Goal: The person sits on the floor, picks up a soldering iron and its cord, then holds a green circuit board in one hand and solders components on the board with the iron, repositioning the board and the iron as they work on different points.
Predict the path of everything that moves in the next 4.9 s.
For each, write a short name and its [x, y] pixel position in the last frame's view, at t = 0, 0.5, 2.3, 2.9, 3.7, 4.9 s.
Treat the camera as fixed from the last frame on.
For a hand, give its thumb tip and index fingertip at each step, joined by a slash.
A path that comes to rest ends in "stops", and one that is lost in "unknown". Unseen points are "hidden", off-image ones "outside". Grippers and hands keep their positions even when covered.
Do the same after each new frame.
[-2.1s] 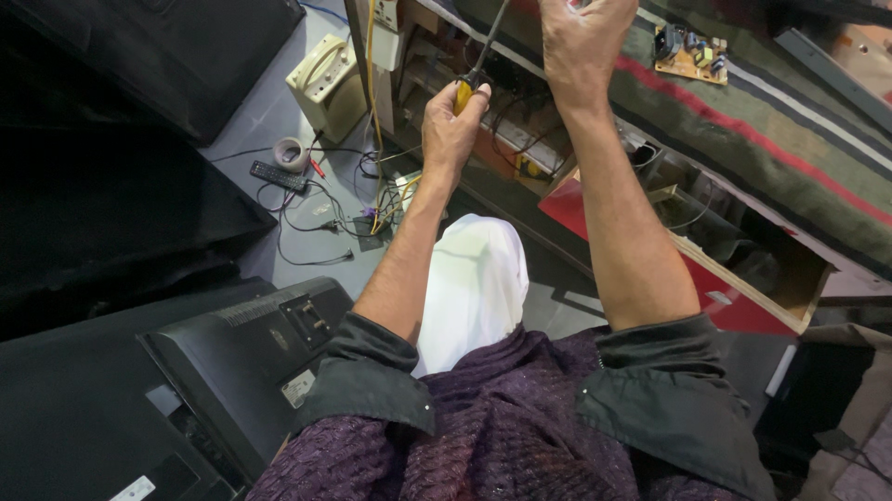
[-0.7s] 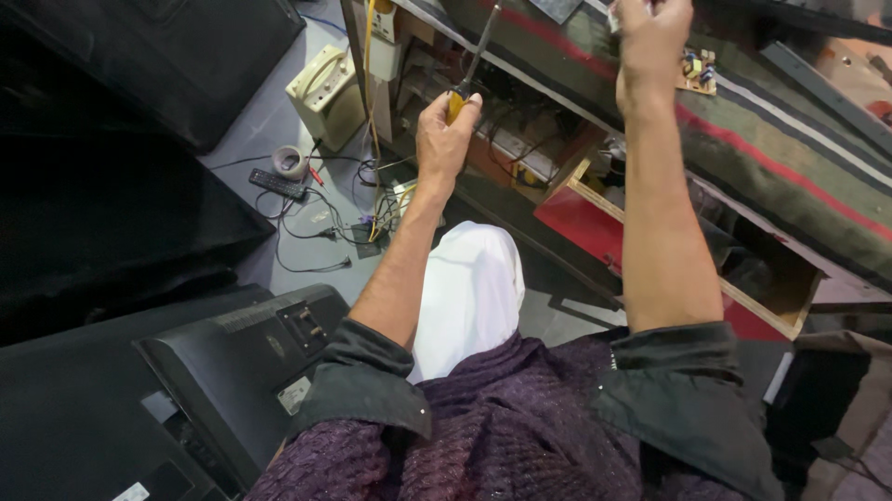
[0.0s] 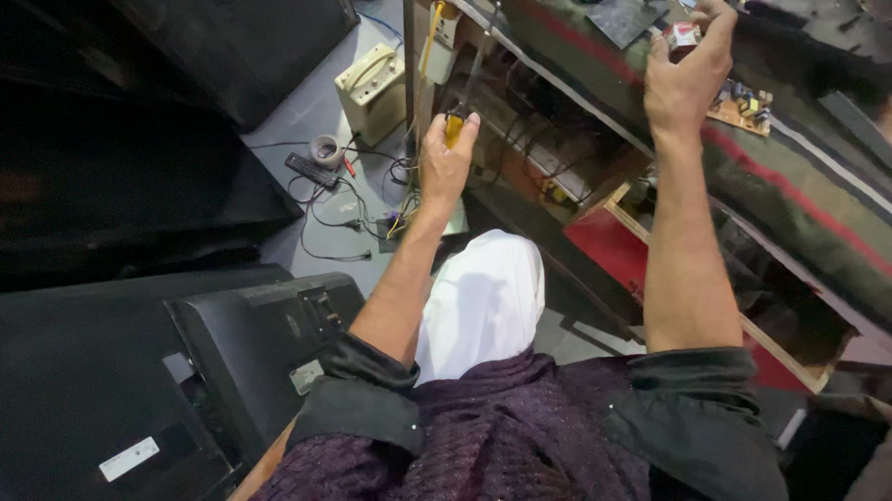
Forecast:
yellow-handled soldering iron: [459, 111] [469, 99] [498, 113] [506, 117] stops
small red and white box: [682, 39] [686, 41] [673, 51] [678, 65] [644, 79] [641, 81]
left hand: [473, 115]/[466, 131] [472, 107]/[471, 113] [498, 122]/[496, 121] [502, 124]/[503, 128] stops
right hand: [657, 41]/[699, 9] [667, 50]/[698, 17] [656, 28]/[672, 46] [669, 37]/[669, 53] [625, 48]/[628, 61] [623, 52]/[623, 58]

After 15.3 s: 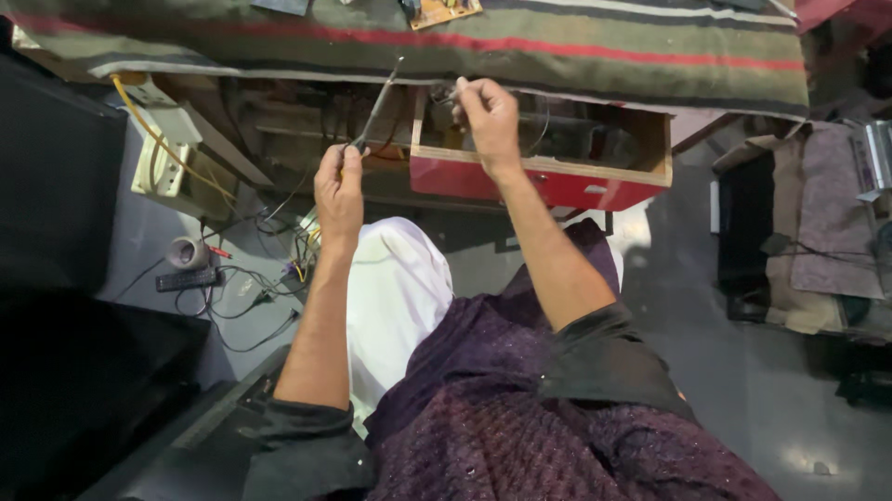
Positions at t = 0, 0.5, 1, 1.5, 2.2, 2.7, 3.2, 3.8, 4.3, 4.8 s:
yellow-handled soldering iron: [357, 143] [405, 125] [418, 111] [403, 126] [349, 156] [356, 161] [378, 127] [518, 8] outside [612, 3]
left hand: [352, 150]/[364, 153] [399, 130]/[409, 139] [412, 117]/[422, 127] [395, 131]/[402, 138] [345, 158]/[343, 163] [351, 163]/[349, 167] [371, 140]/[388, 137] [498, 32]/[518, 20] outside [453, 29]/outside
right hand: [462, 82]/[457, 100] [555, 26]/[543, 46] [525, 3]/[522, 21] [521, 16]/[522, 34] [528, 17]/[530, 20] [531, 17]/[532, 25] [517, 34]/[521, 38] [470, 104]/[511, 51] [571, 50]/[591, 25] [639, 30]/outside

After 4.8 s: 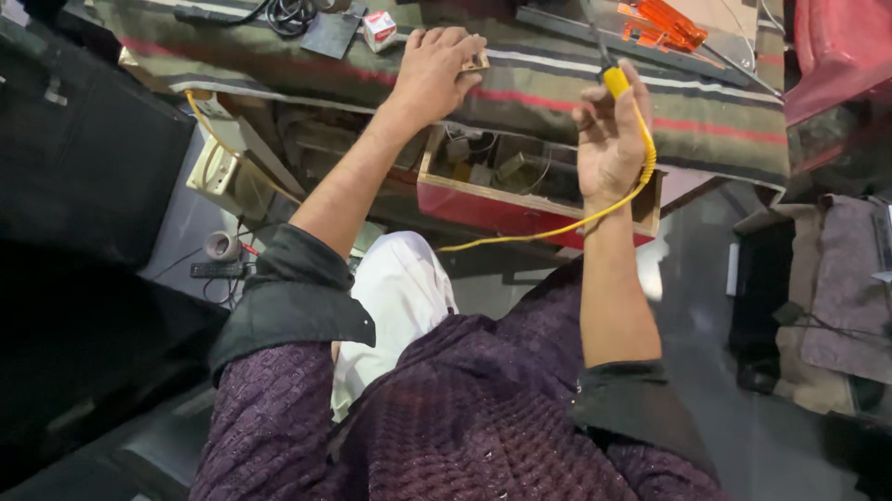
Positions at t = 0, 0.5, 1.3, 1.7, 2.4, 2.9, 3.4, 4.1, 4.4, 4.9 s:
yellow-handled soldering iron: [610, 70] [607, 57] [571, 53] [561, 58] [556, 55] stops
green and tan circuit board: [467, 57] [453, 8] [454, 39] [453, 44] stops
left hand: [475, 78]/[481, 41] [462, 25]/[464, 7] [426, 4]/[441, 3] unknown
right hand: [631, 95]/[627, 66] [657, 65]/[620, 52] [589, 52]/[579, 42] [577, 55]/[571, 47] [576, 50]/[564, 47] [570, 50]/[559, 48] stops

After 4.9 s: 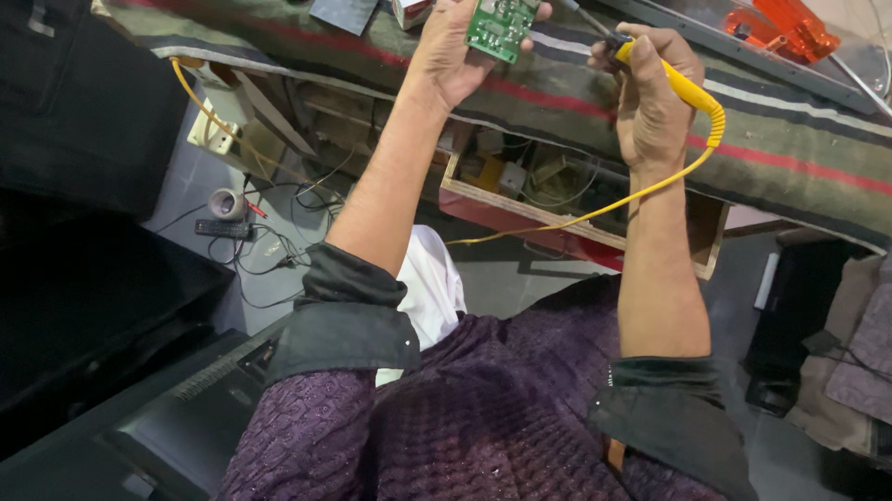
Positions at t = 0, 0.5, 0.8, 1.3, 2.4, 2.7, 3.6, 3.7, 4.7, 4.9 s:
right hand: [644, 45]/[626, 34] [641, 47]/[626, 36] [644, 45]/[628, 36] [645, 44]/[628, 39] [650, 43]/[631, 35] [646, 51]/[630, 38] [651, 20]/[635, 29] [649, 25]/[633, 28] [652, 32]/[637, 30] [651, 33]/[637, 29]

